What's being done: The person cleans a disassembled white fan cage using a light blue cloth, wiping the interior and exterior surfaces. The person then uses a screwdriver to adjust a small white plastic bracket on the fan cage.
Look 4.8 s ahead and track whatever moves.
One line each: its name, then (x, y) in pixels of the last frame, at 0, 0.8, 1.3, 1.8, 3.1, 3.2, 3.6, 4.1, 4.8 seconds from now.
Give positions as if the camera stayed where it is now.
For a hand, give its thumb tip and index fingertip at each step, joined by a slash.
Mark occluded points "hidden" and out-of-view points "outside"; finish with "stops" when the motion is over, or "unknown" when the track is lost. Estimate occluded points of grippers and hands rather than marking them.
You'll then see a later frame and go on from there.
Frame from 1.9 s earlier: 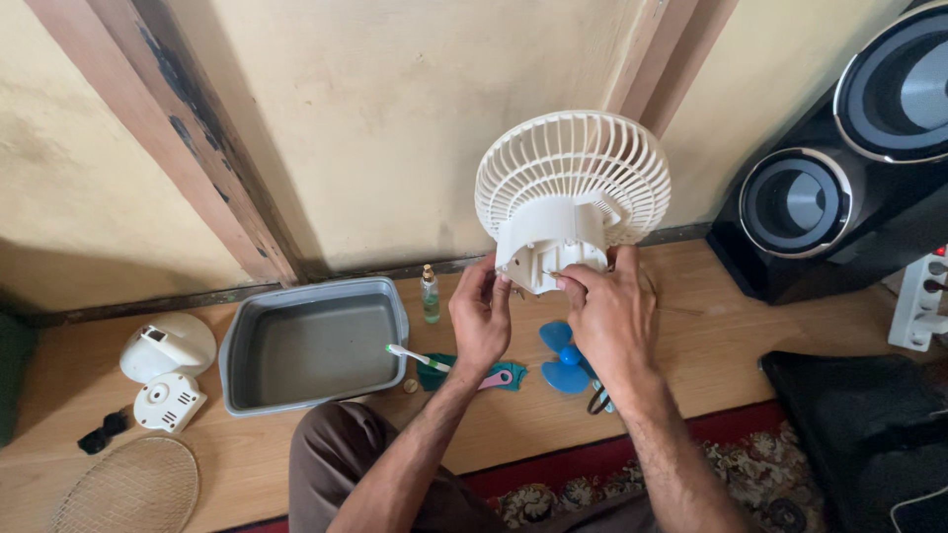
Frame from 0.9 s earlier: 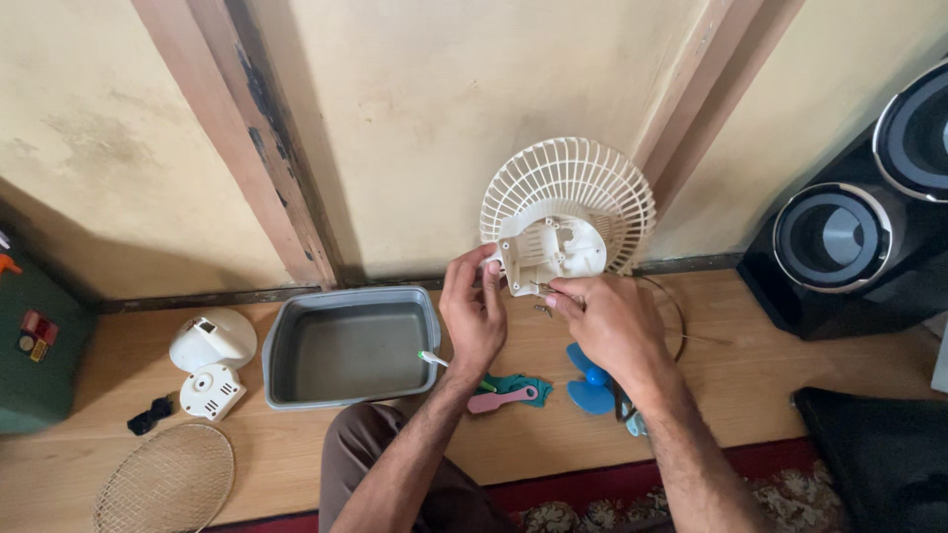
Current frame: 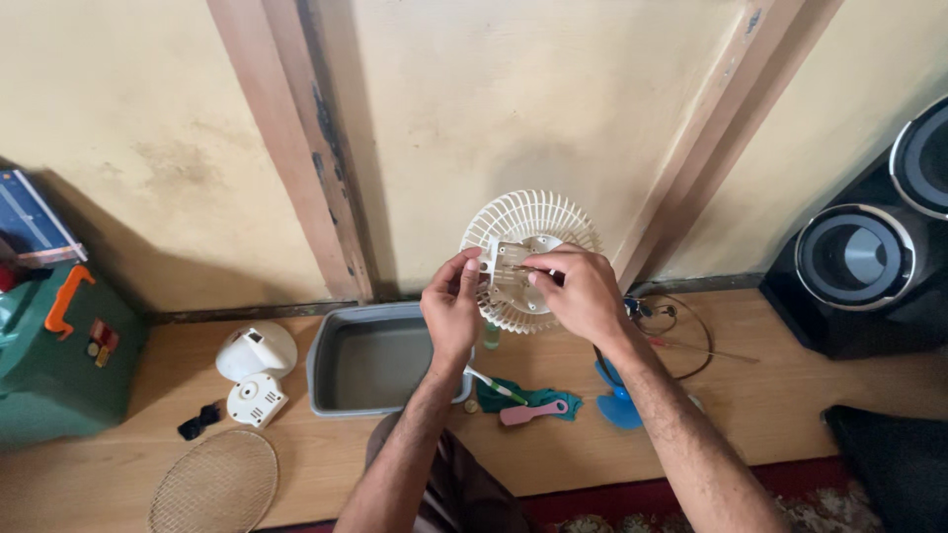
white plastic fan cage with motor housing and bracket: (526, 256) (535, 244) (534, 243) (544, 247) (529, 261) (523, 261) (530, 264) (544, 270) (554, 277)
black power cord: (702, 366) (673, 355) stops
left hand: (474, 261)/(478, 251) (462, 272)/(467, 264) (465, 271)/(470, 262) (475, 272)/(479, 264) (510, 290)/(495, 277) (513, 289)/(496, 275) (515, 290)/(499, 276) (513, 296)/(505, 281) (508, 294)/(499, 286)
right hand: (530, 276)/(526, 259) (508, 273)/(499, 260) (519, 271)/(511, 264) (520, 270)/(519, 275) (531, 279)/(522, 275) (531, 282)/(520, 276) (531, 292)/(524, 288) stops

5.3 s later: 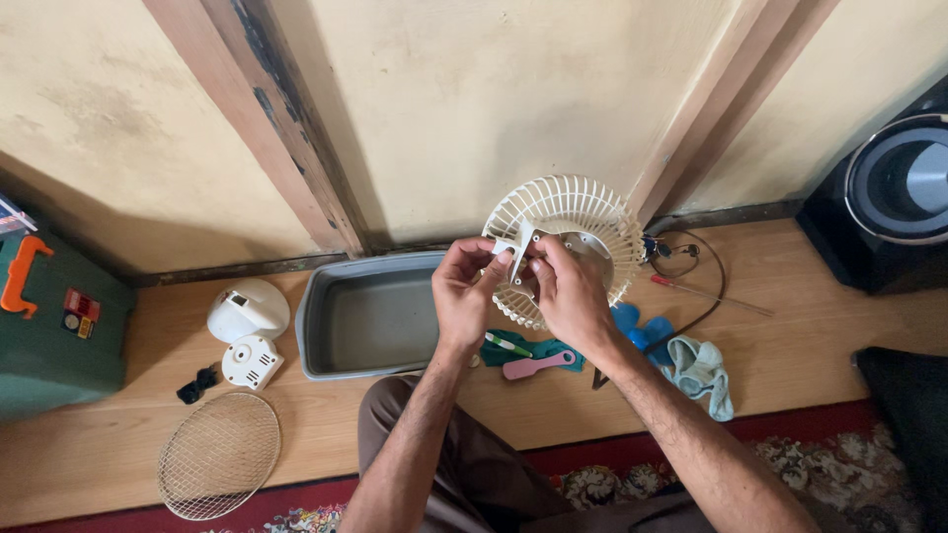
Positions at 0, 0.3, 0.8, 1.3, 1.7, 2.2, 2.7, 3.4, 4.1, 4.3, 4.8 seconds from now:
white plastic fan cage with motor housing and bracket: (563, 241) (566, 245) (563, 254) (560, 251) (547, 265) (559, 258) (558, 271) (534, 295) (540, 280) (543, 282) (553, 286)
left hand: (505, 257)/(497, 248) (506, 256)/(497, 250) (506, 259)/(499, 253) (512, 263)/(508, 257) (512, 264)/(507, 257) (502, 276)/(507, 272) (519, 276)/(512, 270) (493, 297)/(487, 294) (496, 298)/(496, 292) stops
right hand: (533, 260)/(530, 253) (537, 263)/(535, 255) (542, 268)/(535, 267) (544, 266)/(538, 265) (550, 263)/(545, 261) (545, 270)/(545, 267) (553, 271)/(554, 277) (518, 308)/(522, 295) stops

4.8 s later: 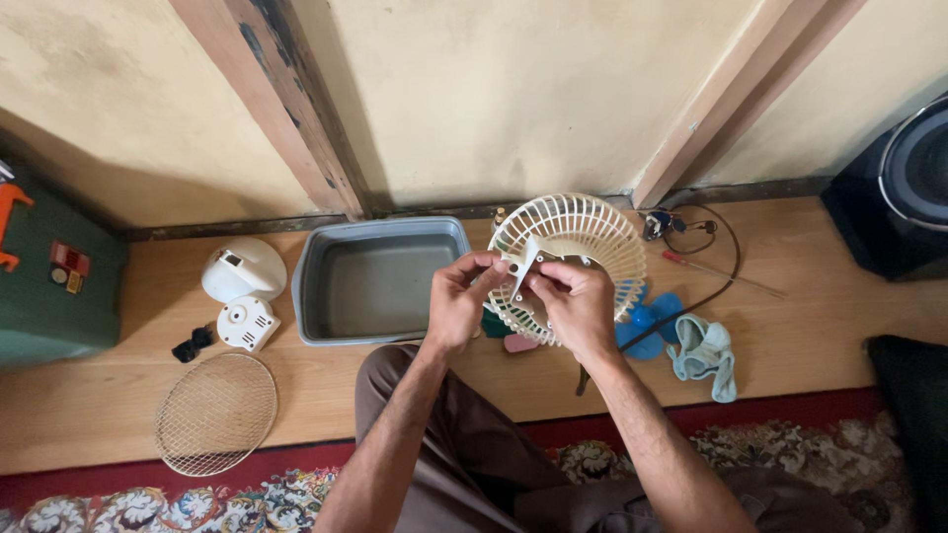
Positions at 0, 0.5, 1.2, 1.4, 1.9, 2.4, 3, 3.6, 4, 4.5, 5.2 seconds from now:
white plastic fan cage with motor housing and bracket: (564, 261) (570, 259) (568, 253) (562, 253) (562, 257) (563, 253) (558, 232) (531, 230) stops
left hand: (502, 266)/(509, 261) (506, 266)/(513, 262) (511, 259)/(500, 249) (512, 261)/(510, 254) (511, 253)/(510, 254) (498, 247)/(504, 249) (497, 242)/(495, 233) (499, 245)/(503, 232) (486, 242)/(488, 228) (492, 238)/(480, 228) (495, 239)/(490, 235)
right hand: (533, 280)/(532, 266) (534, 272)/(533, 257) (538, 271)/(536, 258) (536, 271)/(537, 253) (533, 267)/(534, 250) (525, 265)/(523, 251) (521, 249)/(528, 235) (518, 246)/(526, 233) (512, 245)/(521, 232) (516, 244)/(526, 233) (517, 246)/(531, 242)

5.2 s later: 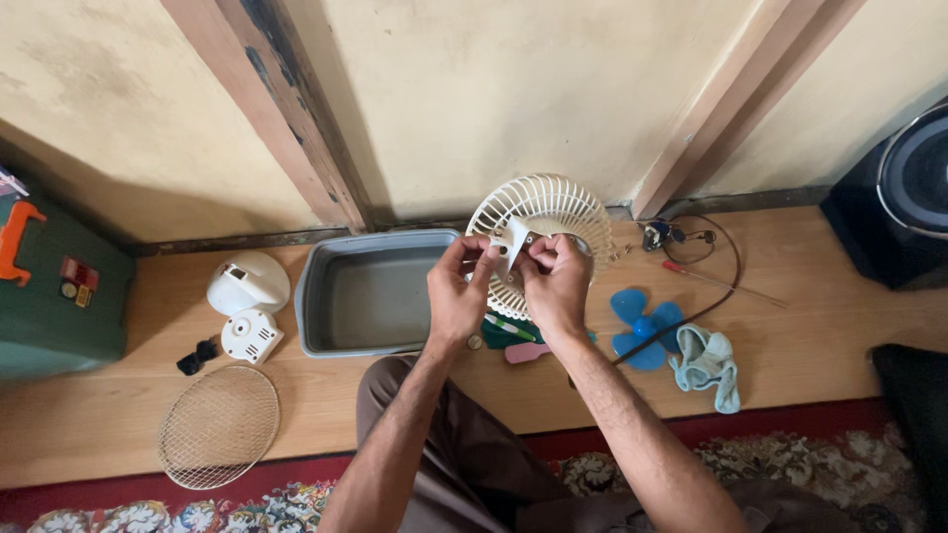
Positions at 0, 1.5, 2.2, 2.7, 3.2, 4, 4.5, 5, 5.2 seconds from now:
white plastic fan cage with motor housing and bracket: (538, 241) (530, 279) (531, 278) (531, 277) (532, 275) (535, 271) (540, 285) stops
left hand: (495, 249)/(491, 245) (480, 261)/(479, 254) (482, 261)/(480, 257) (496, 281)/(501, 257) (487, 275)/(490, 263) (492, 269)/(492, 257) stops
right hand: (517, 256)/(531, 251) (506, 268)/(511, 258) (506, 277)/(505, 266) (516, 271)/(514, 262) (513, 269)/(508, 262) (519, 263)/(517, 250) (525, 268)/(524, 262) (525, 269)/(520, 259) (519, 268)/(517, 258)

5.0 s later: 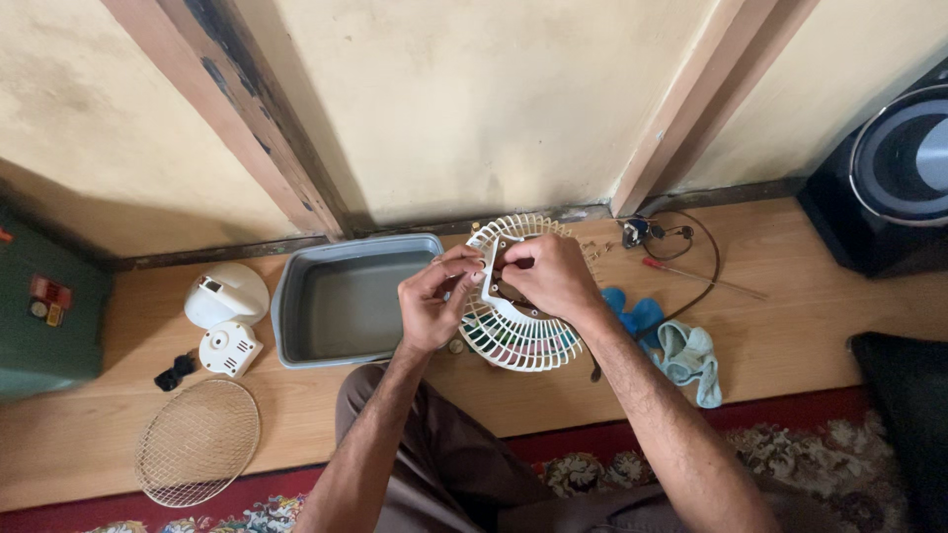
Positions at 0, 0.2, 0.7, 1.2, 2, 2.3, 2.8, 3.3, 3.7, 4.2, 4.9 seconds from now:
left hand: (478, 274)/(478, 265) (475, 274)/(475, 262) (469, 277)/(470, 267) (469, 277)/(469, 268) (477, 283)/(478, 274) (479, 285)/(482, 274) (473, 287)/(479, 280) (473, 291)/(476, 285) (474, 292)/(478, 291) (472, 291)/(476, 292) (467, 292)/(467, 290)
right hand: (508, 272)/(503, 261) (502, 270)/(499, 260) (504, 275)/(500, 266) (497, 271)/(496, 264) (507, 279)/(495, 269) (510, 283)/(498, 272) (508, 283)/(518, 278) (507, 287)/(513, 292) (505, 288)/(516, 292) (506, 287)/(525, 288) (496, 282)/(498, 283)

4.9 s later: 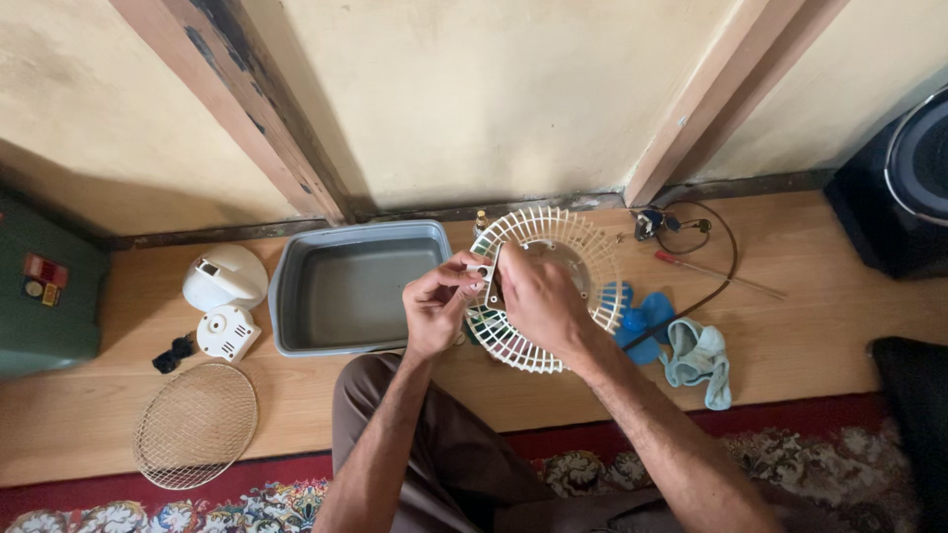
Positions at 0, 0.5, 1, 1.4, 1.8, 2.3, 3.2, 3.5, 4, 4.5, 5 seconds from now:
white plastic fan cage with motor housing and bracket: (541, 286) (542, 289) (538, 290) (542, 288) (546, 269) (565, 259) (566, 272) (565, 270) (562, 267) (552, 256) (552, 239)
left hand: (477, 284)/(477, 281) (486, 287)/(486, 285) (490, 282)/(491, 257) (491, 283)/(493, 265) (490, 272)/(495, 260) (496, 263)/(498, 238) (495, 246)/(494, 216) (500, 246)/(500, 216) (508, 248)/(512, 222) (503, 246)/(502, 221) (502, 245)/(501, 219)
right hand: (507, 272)/(510, 274) (525, 272)/(534, 273) (521, 270)/(529, 278) (519, 276)/(540, 276) (516, 263)/(539, 269) (525, 255)/(551, 266) (524, 238)/(545, 234) (527, 237)/(557, 230) (539, 240)/(568, 232) (529, 240)/(555, 230) (527, 236)/(542, 242)

